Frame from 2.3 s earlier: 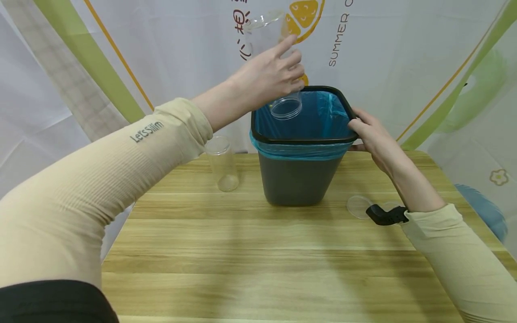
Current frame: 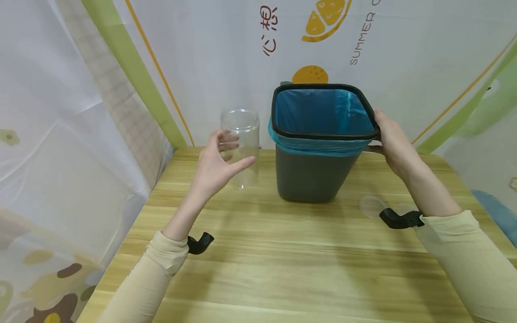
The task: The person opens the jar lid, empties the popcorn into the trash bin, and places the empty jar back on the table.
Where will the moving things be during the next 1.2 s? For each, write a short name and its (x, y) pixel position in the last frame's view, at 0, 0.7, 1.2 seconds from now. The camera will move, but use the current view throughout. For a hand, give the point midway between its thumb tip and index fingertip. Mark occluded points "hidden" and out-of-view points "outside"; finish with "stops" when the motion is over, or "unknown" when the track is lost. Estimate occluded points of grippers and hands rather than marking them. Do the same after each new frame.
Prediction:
clear plastic jar: (241, 148) (238, 177) (233, 180)
left hand: (238, 145) (235, 174) (229, 177)
right hand: (363, 115) (373, 120) (375, 140)

